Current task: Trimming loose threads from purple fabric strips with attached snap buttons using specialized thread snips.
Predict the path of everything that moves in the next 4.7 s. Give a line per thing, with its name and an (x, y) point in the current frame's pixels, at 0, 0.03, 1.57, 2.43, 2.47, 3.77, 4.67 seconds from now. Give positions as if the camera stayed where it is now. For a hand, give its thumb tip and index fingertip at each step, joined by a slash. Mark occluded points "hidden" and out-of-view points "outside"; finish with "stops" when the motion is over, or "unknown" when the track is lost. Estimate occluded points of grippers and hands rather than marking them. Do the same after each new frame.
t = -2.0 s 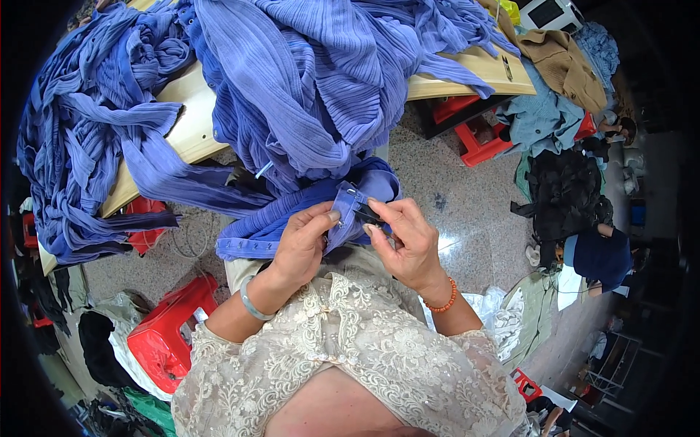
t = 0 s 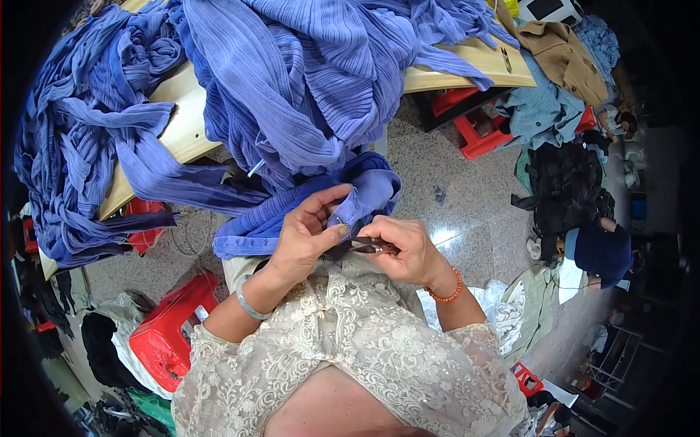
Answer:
black thread snips: (373, 246) (374, 246) (369, 226) (394, 176) (393, 176) (365, 240) (365, 220)
left hand: (347, 229)/(348, 189) (346, 230)/(347, 188) (343, 226)/(345, 188) (337, 227)/(352, 221) (337, 225)/(353, 220) (328, 211)/(343, 219) unknown
right hand: (367, 252)/(364, 236) (367, 255)/(364, 236) (367, 224)/(364, 209) (376, 185)/(369, 193) (376, 184)/(368, 192) (376, 230)/(370, 224) (366, 233)/(368, 206)

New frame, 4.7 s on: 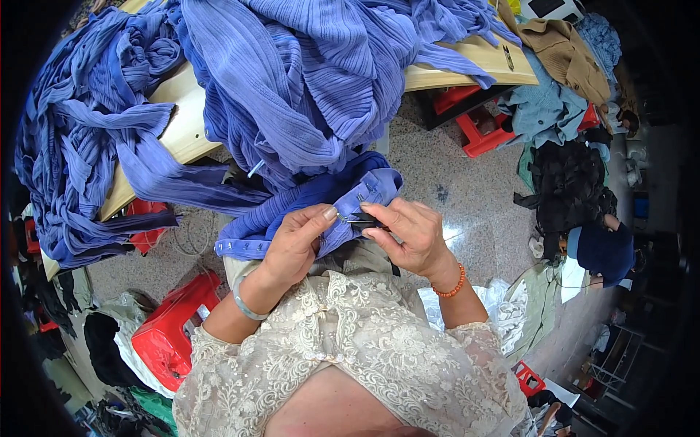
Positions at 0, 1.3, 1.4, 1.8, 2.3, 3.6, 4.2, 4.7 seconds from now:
purple ribbed garment with fastener strip: hidden (345, 208) (345, 208) (344, 205) (342, 204) (340, 206) (338, 213) (331, 210)
black thread snips: (366, 221) (363, 220) (363, 220) (364, 217) (361, 215) (393, 215) (379, 210) (383, 212)
right hand: (367, 233)/(369, 207) (363, 232)/(364, 207) (365, 230)/(364, 207) (365, 228)/(366, 204) (361, 229)/(361, 203) (371, 219)/(374, 214) (358, 216)/(357, 210) (356, 216)/(355, 194)

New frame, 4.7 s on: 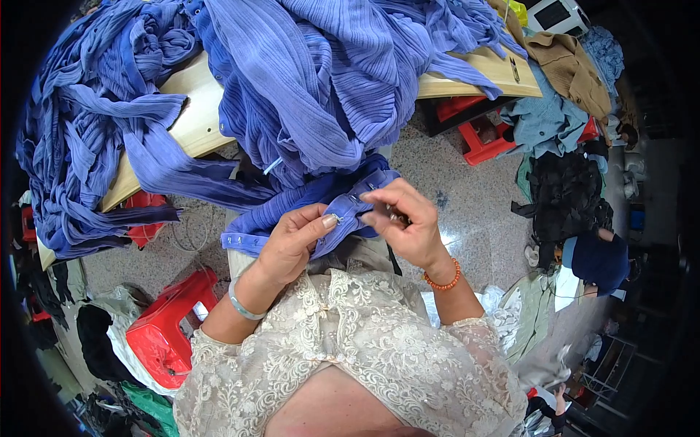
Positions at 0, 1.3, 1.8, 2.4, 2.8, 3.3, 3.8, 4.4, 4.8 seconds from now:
purple ribbed garment with fastener strip: (343, 210) (311, 206) (326, 201) (343, 216) (343, 214) (345, 214) (351, 205) (392, 233) (412, 245)
black thread snips: (395, 214) (394, 223) (390, 204) (367, 235) (367, 228) (362, 232) (363, 227) (396, 256) (424, 259)
left hand: (329, 219)/(344, 216) (357, 235)/(360, 202) (333, 218)/(335, 215) (328, 229)/(330, 203) (333, 233)/(331, 200) (338, 235)/(338, 200) (337, 224)/(341, 189) (370, 245)/(388, 212) (394, 263)/(407, 229)
right hand: (368, 217)/(368, 196) (377, 226)/(379, 224) (370, 206)/(372, 204) (362, 247)/(363, 226) (369, 243)/(371, 224) (363, 245)/(365, 227) (365, 242)/(372, 222) (393, 266)/(404, 249) (414, 272)/(427, 255)

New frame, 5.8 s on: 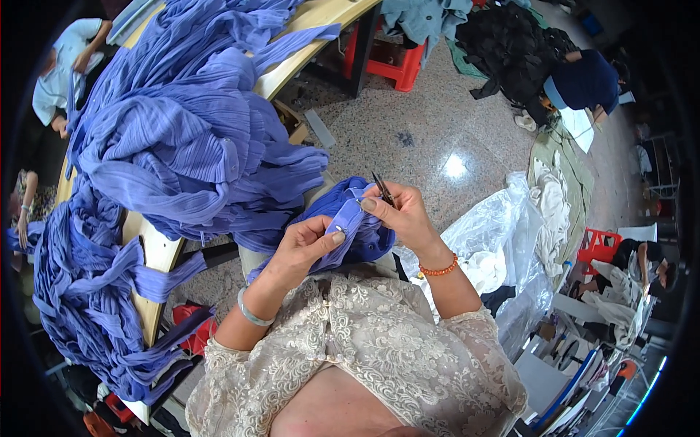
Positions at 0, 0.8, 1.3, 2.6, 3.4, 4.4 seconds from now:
purple ribbed garment with fastener strip: (349, 219) (326, 216) (330, 216) stops
black thread snips: (384, 191) (370, 206) (351, 219) (358, 210) (358, 222) (344, 228)
left hand: (340, 234)/(345, 229) (310, 220)/(324, 216) (315, 224)/(329, 220) (320, 230)/(331, 218) (321, 225)/(333, 215) (319, 222)/(331, 211)
right hand: (365, 202)/(362, 203) (356, 214)/(355, 187) (354, 232)/(352, 206) (356, 221)/(357, 196) (359, 233)/(353, 209) (350, 240)/(347, 218)

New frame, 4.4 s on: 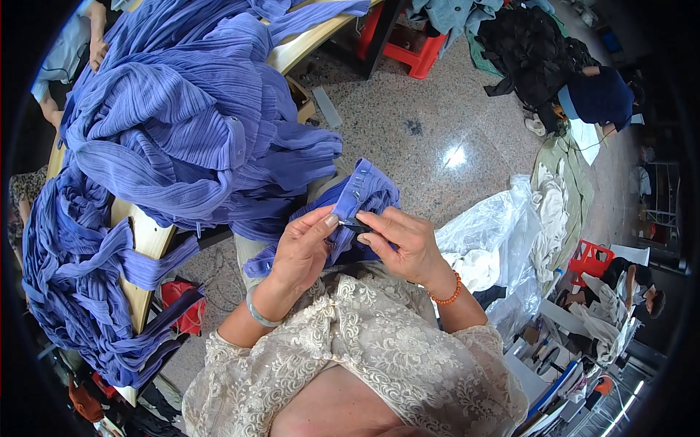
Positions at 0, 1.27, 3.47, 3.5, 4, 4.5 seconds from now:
black thread snips: (359, 226) (383, 216) (362, 217) (361, 217) (360, 219) (359, 223)
right hand: (363, 240)/(363, 216) (369, 221)/(363, 201) (364, 232)/(364, 202) (363, 233)/(364, 203) stops

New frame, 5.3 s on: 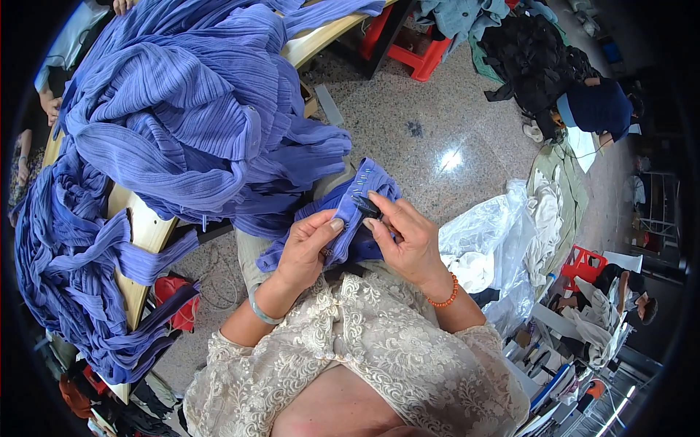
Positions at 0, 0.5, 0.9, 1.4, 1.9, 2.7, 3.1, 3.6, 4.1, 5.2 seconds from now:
purple ribbed garment with fastener strip: (347, 214) (349, 212) (350, 205) (352, 207) (347, 201) (351, 211) (350, 207) (352, 214) (362, 201) (342, 224)
black thread snips: (369, 208) (379, 207) (375, 222) (388, 220) (373, 221) (384, 217) (369, 221) (379, 220) (385, 209) (379, 194)
left hand: (337, 220)/(351, 212) (338, 223)/(352, 215) (347, 231)/(357, 220) (346, 225)/(356, 217) (346, 229)/(348, 223) (343, 220)/(351, 219) (346, 223)/(352, 220) (348, 227)/(355, 223) (351, 219)/(358, 220) (334, 237)/(340, 230)
right hand: (370, 225)/(374, 196) (372, 222)/(377, 195) (367, 225)/(368, 208) (373, 222)/(376, 213) (370, 221)/(369, 213) (382, 234)/(382, 206) (374, 234)/(371, 207) (378, 230)/(375, 209) (376, 221)/(376, 196) (358, 201)/(363, 202)

